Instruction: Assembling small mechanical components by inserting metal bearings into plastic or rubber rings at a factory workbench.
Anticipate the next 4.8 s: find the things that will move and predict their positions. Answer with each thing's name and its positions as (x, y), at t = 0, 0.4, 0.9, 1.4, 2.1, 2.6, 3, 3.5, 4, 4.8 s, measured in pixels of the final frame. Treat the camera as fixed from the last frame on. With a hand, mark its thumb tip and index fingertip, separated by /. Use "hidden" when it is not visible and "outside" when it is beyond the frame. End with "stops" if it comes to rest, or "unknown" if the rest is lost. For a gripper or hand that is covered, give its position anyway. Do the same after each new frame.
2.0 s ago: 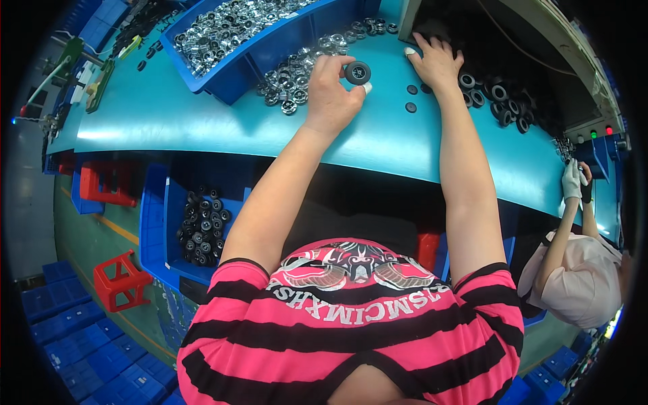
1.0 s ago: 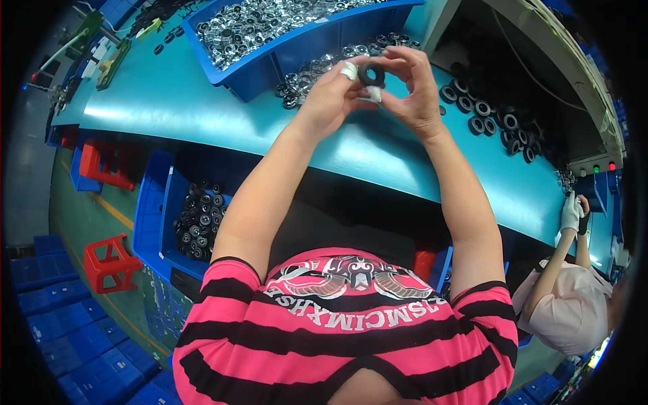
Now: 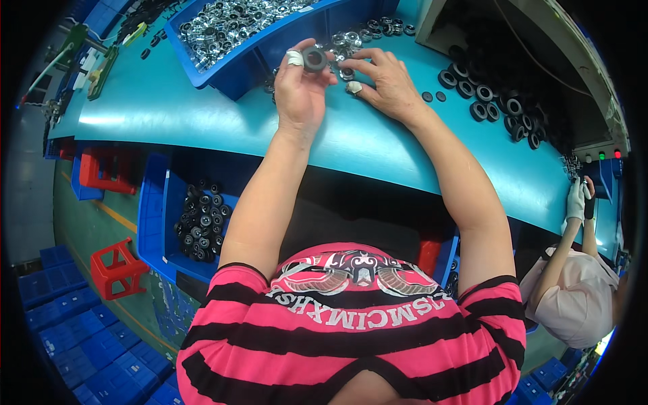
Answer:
black rubber ring: (314, 59) (337, 64) (348, 65) (339, 66) (350, 64) (350, 64) (362, 73) (361, 71) (362, 72) hidden
chrome metal hub: (346, 73) (367, 60) hidden hidden (352, 66) (351, 64) (366, 73) (364, 73) (363, 72) hidden
left hand: (291, 54)/(313, 43) (319, 55)/(338, 48) (355, 68)/(359, 57) (349, 68)/(353, 58) (353, 69)/(356, 54) (359, 75)/(357, 51) (367, 88)/(366, 58) (368, 88)/(365, 58) (371, 90)/(366, 60) (218, 182)/(210, 161)
right hand: (353, 88)/(349, 68) (363, 75)/(365, 53) (362, 80)/(359, 63) (360, 86)/(349, 64) (366, 76)/(356, 62) (368, 76)/(357, 62) (368, 75)/(361, 68) (370, 75)/(360, 71) (404, 57)/(401, 52) (408, 56)/(413, 28)

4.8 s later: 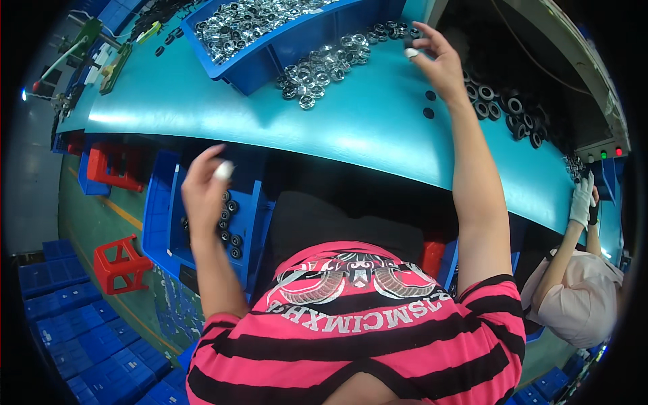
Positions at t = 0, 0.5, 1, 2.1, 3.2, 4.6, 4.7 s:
black rubber ring: (411, 43) (354, 61) (356, 64) (346, 65) (350, 63) (345, 65) (345, 65)
left hand: (226, 172)/(219, 152) (339, 55)/(357, 46) (334, 56)/(358, 48) (325, 54)/(349, 58) (344, 61)/(352, 51) (353, 66)/(356, 58) (353, 66)/(356, 58)
right hand: (408, 55)/(413, 29) (378, 62)/(373, 36) (376, 67)/(362, 51) (374, 63)/(367, 46) (363, 73)/(363, 59) (360, 78)/(356, 69) (360, 78)/(356, 69)

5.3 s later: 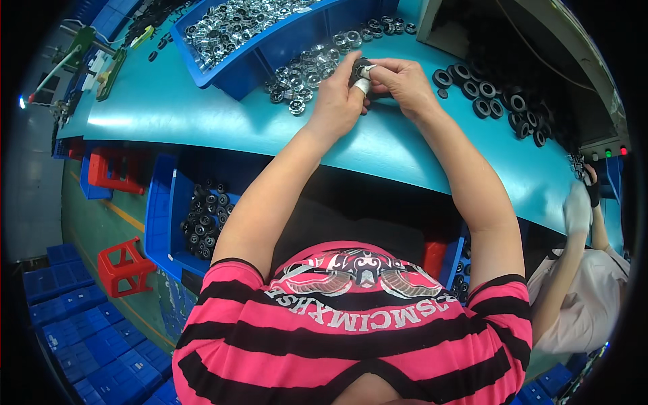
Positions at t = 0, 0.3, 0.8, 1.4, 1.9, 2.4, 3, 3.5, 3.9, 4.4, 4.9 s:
black rubber ring: hidden hidden hidden hidden hidden (457, 70) (353, 74) (346, 74) (342, 75) (339, 73) (344, 73)
chrome metal hub: hidden hidden hidden hidden hidden hidden hidden hidden (375, 59) (364, 64) (354, 74)
left hand: (365, 85)/(360, 56) (364, 83)/(359, 56) (362, 80)/(358, 52) (368, 86)/(365, 59) (369, 86)/(360, 59) (186, 212)/(176, 197) (335, 65)/(352, 56) (323, 70)/(345, 55) (319, 70)/(341, 63) (313, 67)/(338, 65) (334, 74)/(342, 61)
right hand: (367, 72)/(363, 66) (363, 74)/(360, 68) (368, 68)/(360, 61) (369, 74)/(364, 66) (382, 64)/(371, 55) (453, 77)/(441, 55) (362, 92)/(352, 49) (369, 73)/(367, 57) (373, 69)/(370, 52) (366, 73)/(360, 55) (355, 84)/(356, 64)

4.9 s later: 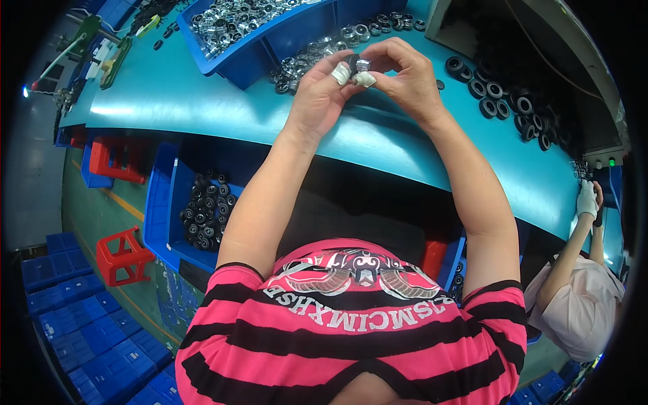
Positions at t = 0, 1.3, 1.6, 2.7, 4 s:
black rubber ring: (352, 65) (349, 65) (347, 66) (358, 60) (368, 66)
chrome metal hub: (362, 66) (352, 69) (348, 69) hidden (372, 66)
left hand: (342, 65)/(350, 53) (357, 71)/(355, 52) (352, 69)/(352, 55) (361, 64)/(363, 51) (369, 78)/(370, 55)
right hand: (363, 76)/(364, 56) (362, 75)/(355, 57) (357, 75)/(354, 60) (363, 64)/(362, 56) (373, 64)/(368, 62)

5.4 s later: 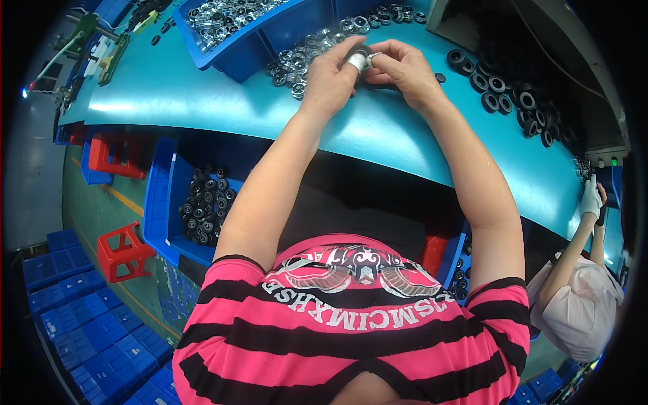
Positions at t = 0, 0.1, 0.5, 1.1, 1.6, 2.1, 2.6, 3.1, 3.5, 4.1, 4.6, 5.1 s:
black rubber ring: (360, 55) (364, 54) (367, 57) (364, 54) (212, 150) hidden hidden hidden hidden hidden hidden hidden
chrome metal hub: (364, 55) (364, 55) (370, 57) (365, 54) (213, 149) hidden hidden hidden hidden hidden hidden hidden
black rubber ring: (456, 58) (456, 58) (456, 58) (456, 58) (458, 56) (372, 58) (350, 62) (331, 53) (337, 56) (346, 61) stops
left hand: (365, 63)/(364, 42) (371, 68)/(368, 42) (375, 74)/(372, 46) (379, 71)/(367, 46) (228, 153)/(204, 137) (353, 93)/(350, 56) (374, 78)/(360, 52) (311, 44)/(342, 44) (318, 49)/(344, 47) (357, 60)/(364, 53) (344, 60)/(352, 53) (348, 58)/(354, 53)
right hand: (370, 59)/(367, 53) (371, 58)/(366, 53) (369, 58)/(364, 54) (393, 40)/(386, 29) (455, 64)/(458, 51) (374, 62)/(368, 31) (373, 60)/(362, 45) (367, 62)/(365, 42) (361, 68)/(358, 47) (361, 71)/(355, 52) (354, 78)/(346, 61) (359, 76)/(349, 59)

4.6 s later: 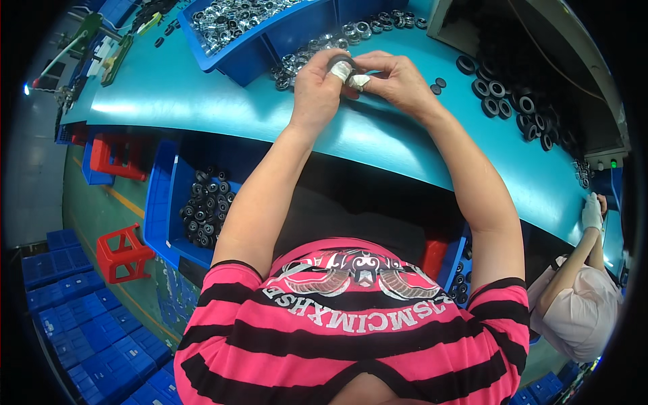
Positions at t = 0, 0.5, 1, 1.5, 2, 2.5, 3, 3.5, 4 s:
black rubber ring: (342, 66) (343, 63) (351, 64) (356, 71) (354, 73) (340, 61) (221, 133) hidden hidden
chrome metal hub: hidden hidden (353, 64) (358, 71) (356, 72) (287, 97) (223, 129) hidden hidden
black rubber ring: (466, 65) (466, 65) (466, 65) (466, 65) (466, 65) (462, 60) (437, 42) (350, 76) (347, 68)
left hand: (346, 65)/(353, 57) (350, 63)/(356, 57) (360, 73)/(356, 48) (369, 83)/(368, 60) (369, 87)/(366, 58) (323, 52)/(355, 63) (206, 127)/(231, 127) (287, 115)/(278, 96) (335, 63)/(350, 49)
right hand: (355, 83)/(348, 66) (361, 80)/(351, 63) (369, 68)/(356, 57) (368, 75)/(363, 67) (383, 60)/(372, 53) (459, 65)/(460, 54) (425, 45)/(431, 34) (360, 87)/(348, 39) (358, 79)/(354, 32)

